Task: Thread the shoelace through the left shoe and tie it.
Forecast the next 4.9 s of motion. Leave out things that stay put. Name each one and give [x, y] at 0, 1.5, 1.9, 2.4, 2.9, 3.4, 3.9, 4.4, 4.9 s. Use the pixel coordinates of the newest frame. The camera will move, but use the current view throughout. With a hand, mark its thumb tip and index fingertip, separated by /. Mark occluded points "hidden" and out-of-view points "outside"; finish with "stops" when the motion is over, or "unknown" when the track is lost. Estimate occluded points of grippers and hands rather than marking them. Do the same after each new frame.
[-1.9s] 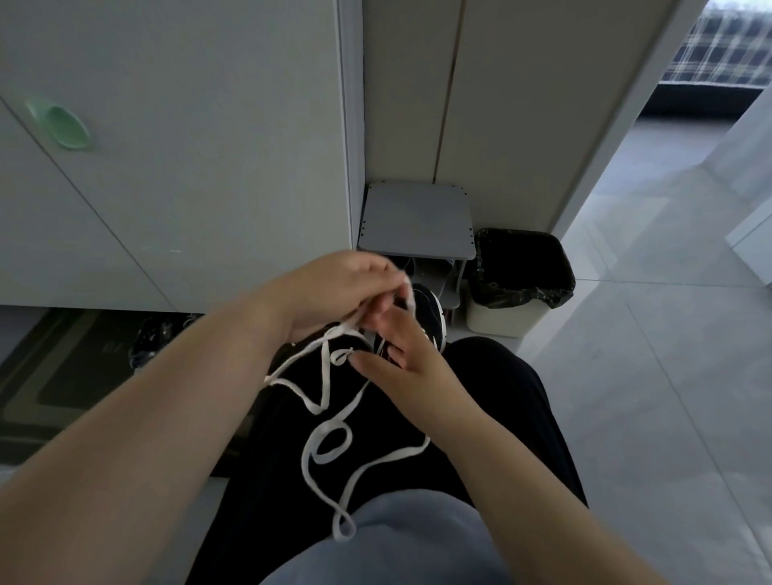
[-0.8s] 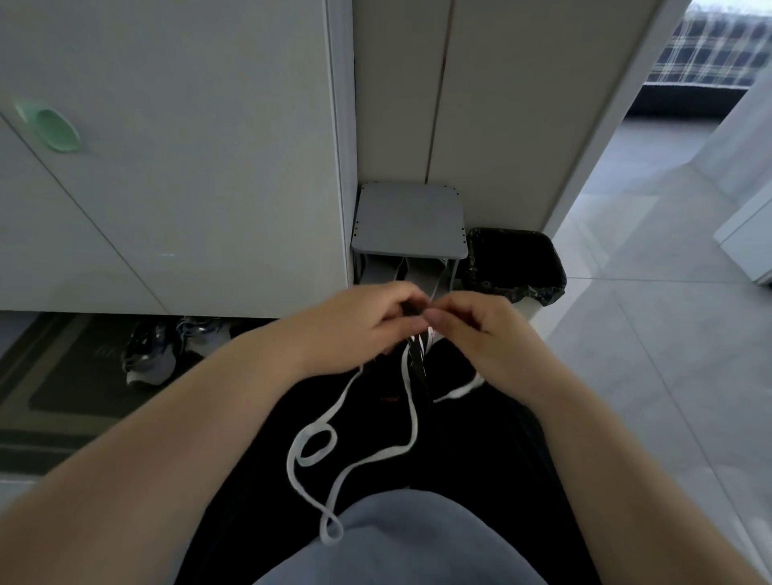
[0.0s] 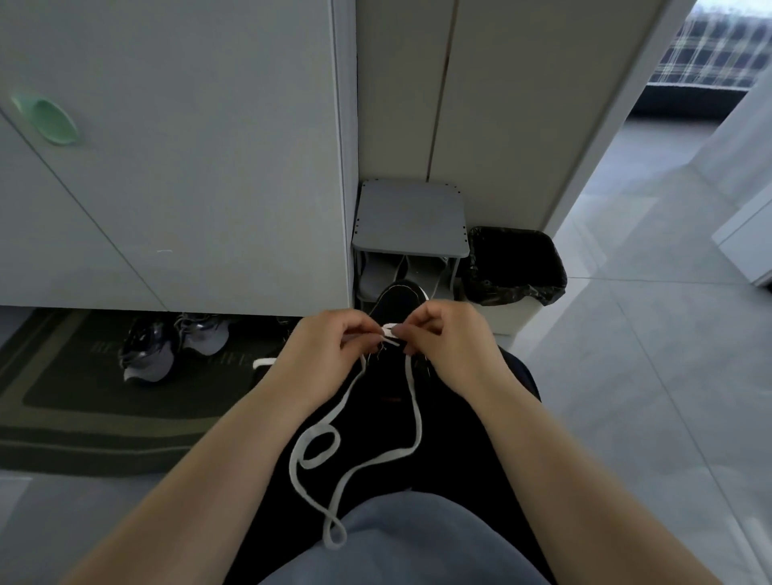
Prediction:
white shoelace: [388, 350] [382, 350] [383, 349] [401, 337] [378, 339] [376, 336] [391, 336] [388, 336] [387, 343]
left hand: [380, 330]/[390, 331] [361, 338]/[363, 350] [371, 333]/[376, 336] [378, 323]/[391, 319] [390, 294]/[395, 285] [369, 254]/[389, 242] [330, 236]/[348, 224] [296, 278]/[308, 273] [325, 348]/[327, 358]
right hand: [392, 322]/[399, 331] [391, 341]/[380, 329] [391, 341]/[379, 329] [549, 303]/[555, 310] [396, 343]/[394, 350] [402, 328]/[401, 338] [450, 320]/[439, 321] [431, 330]/[425, 327] [440, 341]/[445, 348]

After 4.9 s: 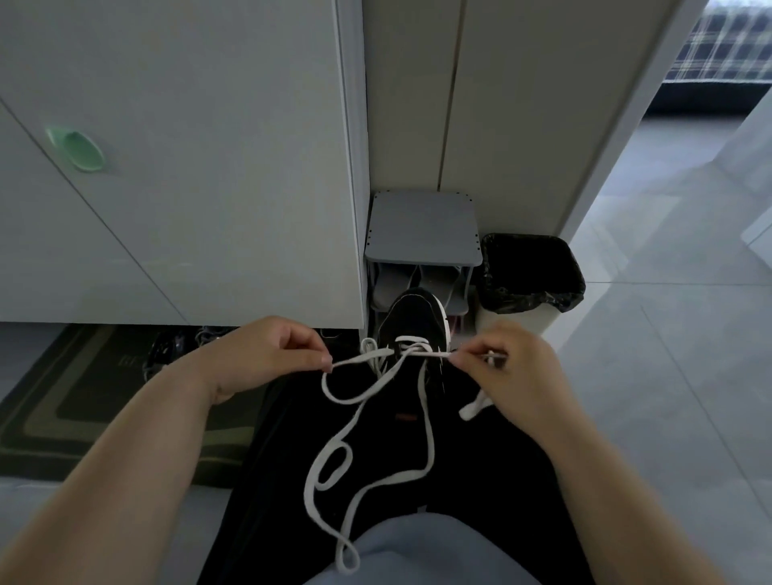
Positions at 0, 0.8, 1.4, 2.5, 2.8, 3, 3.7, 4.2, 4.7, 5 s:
white shoelace: [398, 356] [417, 357] [396, 351] [418, 370] [399, 363] [400, 365] [418, 366] [411, 367] [431, 356] [428, 359]
left hand: [337, 362]/[339, 372] [388, 343]/[394, 344] [374, 333]/[364, 335] [382, 455]/[392, 459] [289, 338]/[311, 347] [322, 352]/[356, 316] [403, 369]/[401, 382] [365, 359]/[359, 377] [433, 371]/[430, 368] [405, 351]/[414, 368]
right hand: [452, 353]/[456, 360] [643, 351]/[663, 361] [402, 359]/[405, 359] [461, 361]/[431, 353] [438, 361]/[435, 363] [433, 361]/[426, 362] [449, 343]/[445, 316] [440, 344]/[441, 343] [476, 349]/[486, 366] [504, 287]/[500, 323]

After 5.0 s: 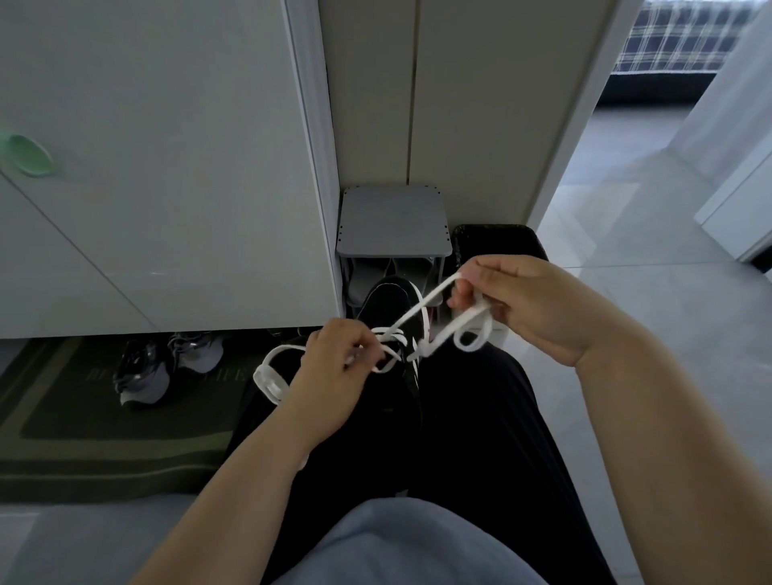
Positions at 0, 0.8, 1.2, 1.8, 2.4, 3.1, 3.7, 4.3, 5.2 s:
white shoelace: [393, 345] [396, 340] [379, 359] [360, 370] [347, 389] [365, 366] [390, 408] [368, 368] [361, 361]
black sneaker with white sole: [390, 344] [388, 344] [376, 347] stops
left hand: [373, 339]/[382, 355] [399, 353]/[398, 341] [328, 342]/[332, 358] [344, 407]/[309, 435] [339, 355]/[346, 331] [262, 239]/[282, 241] [403, 319]/[413, 297] [316, 365]/[324, 340] [340, 361]/[348, 371]
right hand: [461, 271]/[457, 304] [474, 264]/[477, 288] [448, 320]/[434, 335] [403, 352]/[410, 358] [381, 427]/[372, 418] [404, 314]/[386, 339] [378, 335]/[364, 339] [388, 360]/[365, 349] [359, 357]/[359, 350]

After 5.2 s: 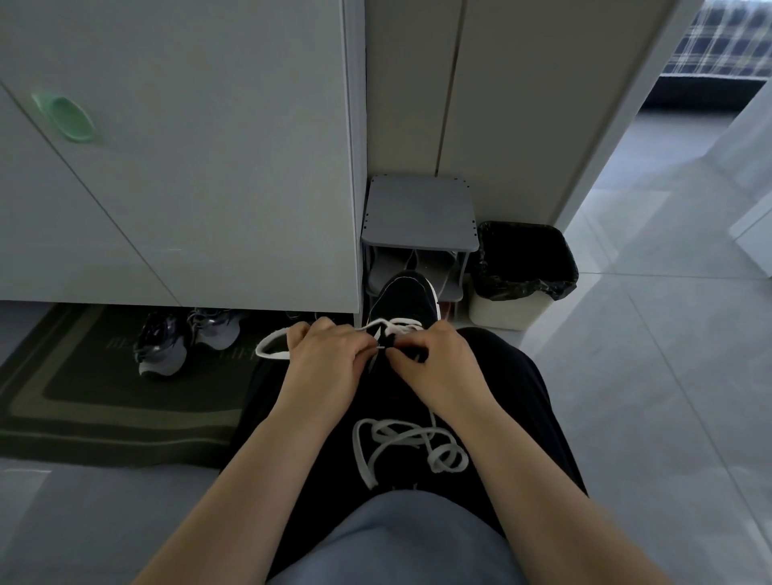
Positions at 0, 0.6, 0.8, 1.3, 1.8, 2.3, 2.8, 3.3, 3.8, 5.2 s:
white shoelace: [388, 350] [389, 346] [391, 342] [418, 344] [400, 340] [414, 344] [399, 341] [431, 342] [418, 357] [395, 346]
left hand: [368, 348]/[375, 359] [377, 353]/[380, 358] [377, 344]/[382, 346] [389, 309]/[391, 311] [344, 255]/[353, 258] [326, 320]/[340, 319] [321, 332]/[329, 315] [436, 424]/[428, 399] [390, 338]/[379, 331] [304, 339]/[319, 294]
right hand: [387, 345]/[386, 339] [391, 350]/[382, 334] [390, 342]/[388, 339] [629, 262]/[652, 274] [429, 322]/[424, 331] [511, 324]/[514, 301] [412, 332]/[416, 338] [578, 269]/[569, 288] [565, 362]/[603, 375] [441, 359]/[425, 358]

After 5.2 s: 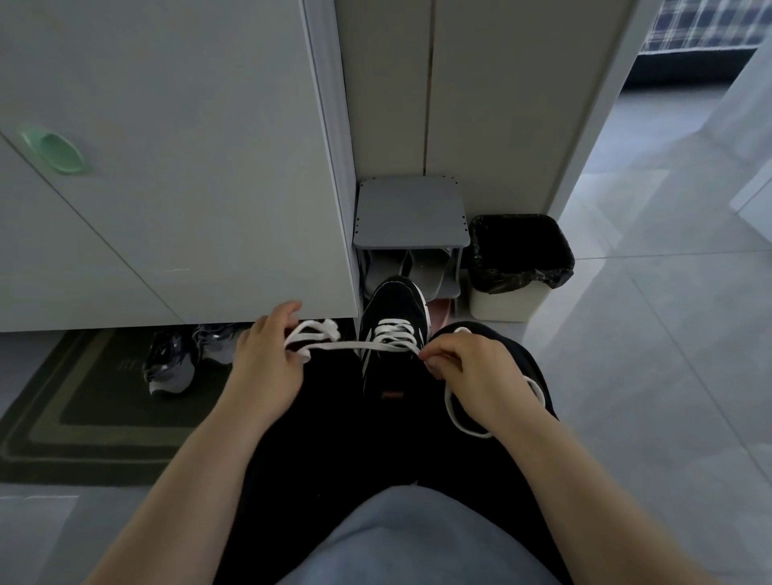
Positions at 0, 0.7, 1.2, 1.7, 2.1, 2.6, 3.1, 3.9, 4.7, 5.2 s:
white shoelace: [384, 346] [396, 338] [393, 339] [391, 339] [394, 339] [394, 340] [383, 348] [396, 343] [404, 337] [388, 352]
left hand: [295, 347]/[307, 301] [406, 357]/[409, 343] [425, 361]/[411, 351] [413, 365]/[402, 359] [412, 364]/[403, 359] [403, 361]/[408, 346] [352, 351]/[359, 358] [398, 368]/[399, 366] [414, 360]/[414, 357] [322, 325]/[325, 342]
right hand: [430, 355]/[415, 355] [418, 350]/[413, 341] [430, 356]/[412, 349] [418, 357]/[428, 350] [414, 359]/[424, 353] [413, 354]/[411, 353] [413, 350]/[424, 367] [434, 321]/[437, 341] [537, 251]/[522, 273] [438, 347]/[438, 351]

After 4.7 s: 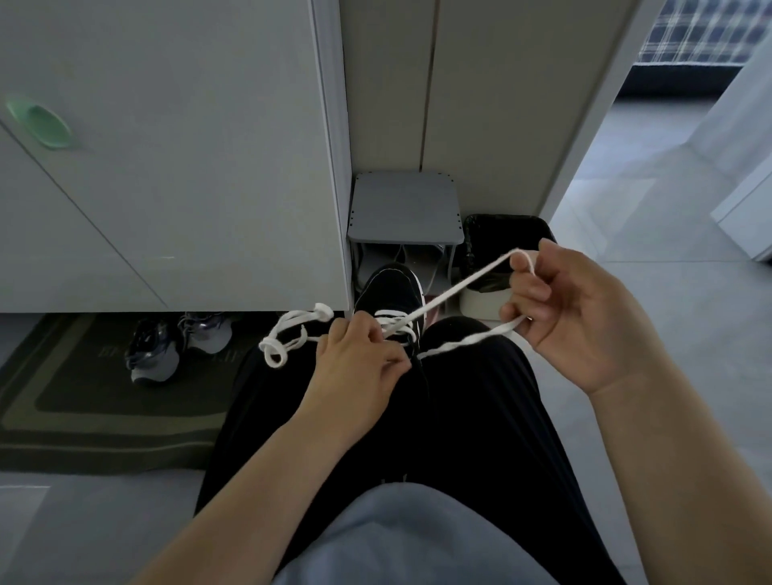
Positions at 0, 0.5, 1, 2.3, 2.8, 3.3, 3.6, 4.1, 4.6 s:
white shoelace: [401, 328] [384, 342] [379, 345] [319, 368] [368, 324] [381, 342] [378, 340] [376, 370] [358, 392]
left hand: [409, 352]/[408, 349] [319, 313]/[323, 329] [344, 367]/[327, 388] [352, 281]/[344, 299] [332, 217]/[345, 197] [255, 297]/[260, 285] [258, 304]/[252, 302] [454, 343]/[462, 298] [423, 349]/[420, 289]
right hand: [537, 246]/[522, 267] [433, 340]/[433, 344] [430, 343]/[426, 342] [337, 342]/[332, 342] [393, 307]/[373, 318] [514, 327]/[484, 346] [524, 329]/[501, 333] [431, 320]/[410, 355] [372, 328]/[363, 321]

